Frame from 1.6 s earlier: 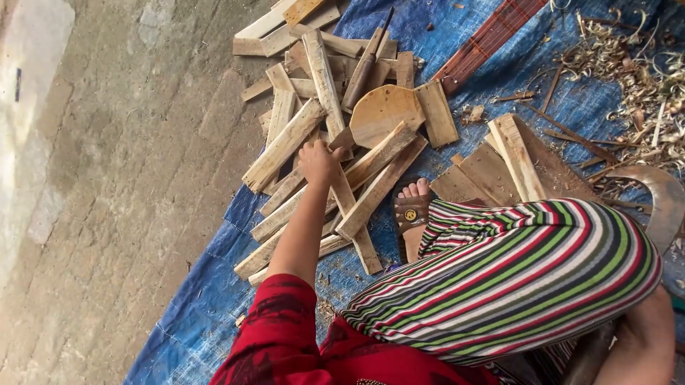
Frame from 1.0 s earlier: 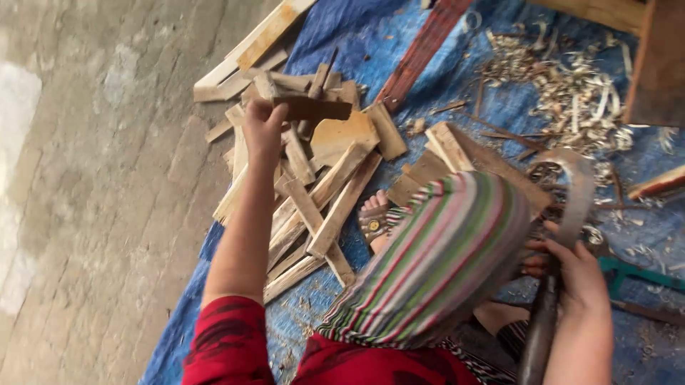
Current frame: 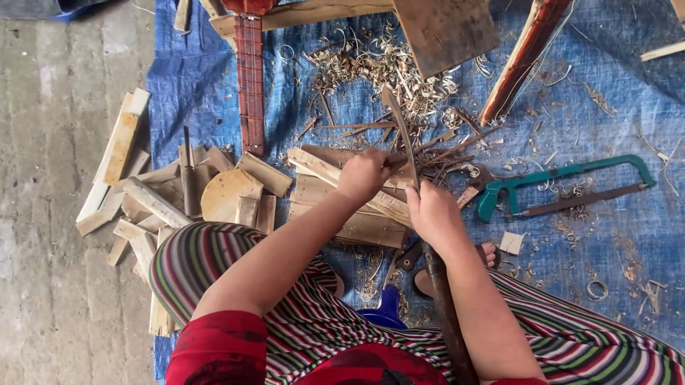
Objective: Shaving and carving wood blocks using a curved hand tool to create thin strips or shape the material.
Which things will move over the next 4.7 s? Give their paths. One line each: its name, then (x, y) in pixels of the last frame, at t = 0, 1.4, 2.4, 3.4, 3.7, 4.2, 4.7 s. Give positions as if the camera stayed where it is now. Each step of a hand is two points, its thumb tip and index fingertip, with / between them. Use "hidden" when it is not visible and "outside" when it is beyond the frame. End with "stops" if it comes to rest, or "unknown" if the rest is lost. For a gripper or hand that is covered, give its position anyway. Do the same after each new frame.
curved billhook with long dark handle: (428, 241) (464, 227) (456, 232) (422, 245) (412, 247) (410, 244) (419, 233)
dark brown wooden slat: (394, 163) (398, 162) (414, 155) (370, 156) (366, 156) (367, 157) (362, 151)
left hand: (388, 170)/(384, 167) (373, 153)/(375, 145) (362, 369)/(402, 374) (364, 162)/(360, 156) (362, 166)/(358, 160) (363, 166)/(357, 163) (356, 159)/(350, 154)
right hand: (408, 192)/(415, 194) (442, 190)/(439, 193) (447, 187)/(437, 201) (399, 196)/(400, 206) (390, 199)/(392, 205) (386, 194)/(390, 208) (387, 189)/(397, 204)

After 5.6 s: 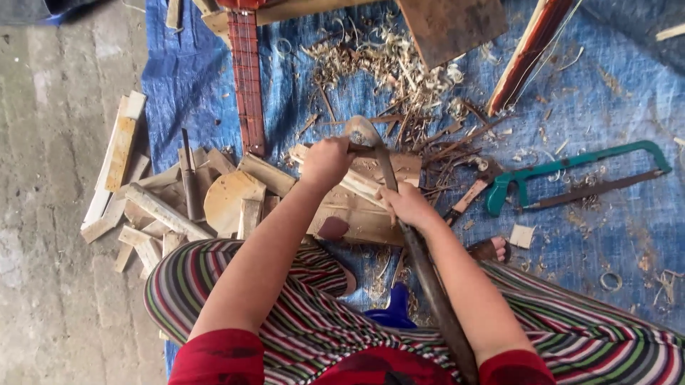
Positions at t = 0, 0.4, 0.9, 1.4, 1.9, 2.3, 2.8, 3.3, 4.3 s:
curved billhook with long dark handle: (412, 237) (417, 233) (421, 231) (417, 239) (416, 242) (451, 227) (437, 230) (430, 235) (426, 243)
dark brown wooden slat: (356, 148) (361, 146) (363, 151) (361, 152) (367, 159) (398, 170) (400, 174) (392, 170) (384, 160)
left hand: (348, 157)/(344, 154) (354, 154)/(349, 152) (355, 157)/(350, 156) (356, 161)/(350, 157) (360, 153)/(359, 157) (375, 196)/(380, 183) (398, 181)/(396, 170) (386, 187)/(394, 168) (377, 172)/(375, 167)
right hand: (383, 190)/(380, 202) (383, 190)/(397, 204) (385, 184)/(396, 199) (392, 194)/(384, 202) (385, 201)/(393, 204) (430, 175)/(437, 184) (412, 188)/(401, 166) (401, 193)/(405, 200) (399, 199)/(408, 164)

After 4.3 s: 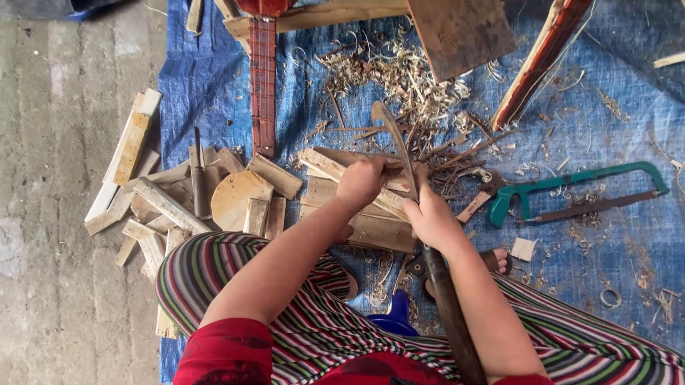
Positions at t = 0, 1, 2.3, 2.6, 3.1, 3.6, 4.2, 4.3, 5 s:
curved billhook with long dark handle: (430, 246) (454, 231) (439, 244) (436, 243) (438, 242) (458, 222) (445, 232) (450, 232) (451, 239)
dark brown wooden slat: (391, 165) (409, 145) (398, 156) (396, 155) (395, 160) (355, 136) (310, 109) stops
left hand: (383, 177)/(381, 171) (406, 152)/(405, 146) (390, 165)/(387, 161) (388, 166)/(384, 162) (380, 171)/(377, 173) (349, 170)/(348, 168) (345, 154)/(340, 145) (325, 132)/(310, 113) (251, 243)/(225, 241)
right hand: (406, 201)/(416, 168) (435, 192)/(431, 151) (409, 197)/(424, 157) (409, 196)/(413, 180) (410, 196)/(417, 205) (436, 207)/(426, 204) (419, 194)/(424, 202) (427, 193)/(424, 197) (420, 207)/(431, 211)

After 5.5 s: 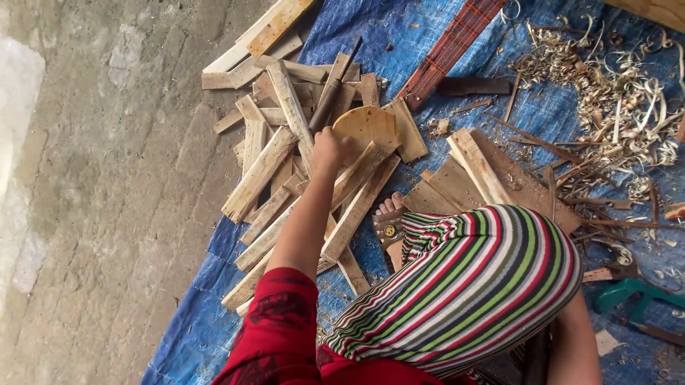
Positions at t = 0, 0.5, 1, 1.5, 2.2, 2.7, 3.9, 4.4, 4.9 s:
curved billhook with long dark handle: (542, 332) (534, 334) (542, 339) (538, 328) (531, 323) (527, 315) (513, 327) (540, 337) (531, 329)
round wooden disc: (366, 132) (314, 177) (342, 204) (342, 204) (342, 204) (342, 204) hidden hidden hidden
small wood block: hidden (340, 112) (340, 112) (340, 112) (349, 119) (357, 124) (518, 198) (519, 182) (524, 194)
chisel with wooden handle: (333, 88) (333, 88) (333, 88) (333, 88) (362, 84) (363, 97) (372, 115) stops
left hand: (351, 140)/(331, 129) (288, 184)/(286, 181) (371, 129)/(360, 117) (376, 111)/(369, 110) (368, 97)/(374, 99) (363, 106)/(369, 99) (533, 223)/(533, 206) (533, 196)/(519, 195) (524, 210)/(526, 198)
right hand: (545, 267)/(551, 272) (540, 282)/(544, 282) (528, 279)/(533, 276) (525, 281)/(533, 274) (513, 280)/(530, 269) (512, 268)/(518, 275) (520, 266)/(510, 256) (551, 280)/(550, 262) (538, 270)/(523, 258)

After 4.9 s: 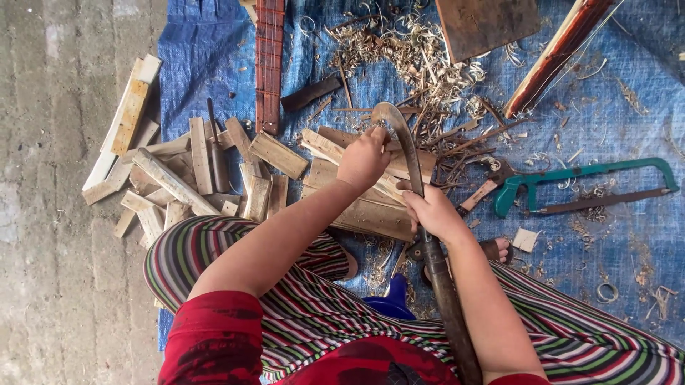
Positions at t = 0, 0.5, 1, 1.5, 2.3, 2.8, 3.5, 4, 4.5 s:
curved billhook with long dark handle: (430, 241) (431, 242) (448, 237) (431, 240) (423, 247) (439, 241) (445, 244) (430, 243) (424, 245)
small wood block: (387, 142) (391, 149) (390, 150) (388, 147) (381, 147) (388, 153) (391, 146) (385, 162) (388, 158)
left hand: (387, 154)/(382, 144) (388, 158)/(382, 150) (386, 161)/(381, 153) (387, 161)/(384, 153) (380, 154)/(377, 135) (381, 161)/(376, 150) (378, 146)/(372, 138) (372, 165)/(372, 160) (379, 165)/(378, 156)
right hand: (407, 193)/(398, 190) (409, 194)/(410, 204) (421, 202)/(415, 199) (409, 200)/(397, 202) (398, 207)/(394, 209) (415, 205)/(406, 198) (420, 199)/(412, 194) (404, 196)/(401, 203) (395, 199)/(400, 208)

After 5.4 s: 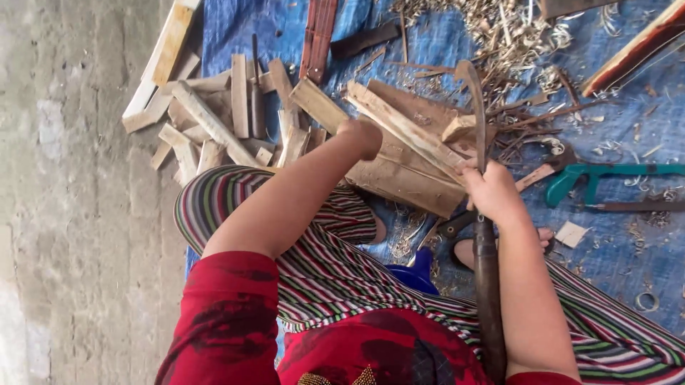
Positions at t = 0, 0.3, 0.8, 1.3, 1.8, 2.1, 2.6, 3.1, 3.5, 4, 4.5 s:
curved billhook with long dark handle: (485, 225) (484, 224) (479, 225) (475, 227) (476, 226) (477, 229) (489, 233) (502, 229) (482, 229) (477, 230) (495, 226)
left hand: (364, 153)/(364, 142) (372, 206)/(370, 205) (359, 212)/(361, 203) (377, 207)/(375, 202) (438, 127)/(430, 143) (439, 120)/(440, 144) (457, 141)/(442, 134) (450, 146)/(440, 136) stops
right hand: (467, 175)/(462, 173) (463, 170)/(460, 171) (462, 174)/(456, 173) (458, 175)/(451, 177) (458, 177)/(453, 175) (457, 182)/(451, 182) (472, 181)/(466, 178) (486, 180)/(475, 180) (465, 176)/(454, 183) (460, 178)/(456, 189) (475, 195)/(453, 185)

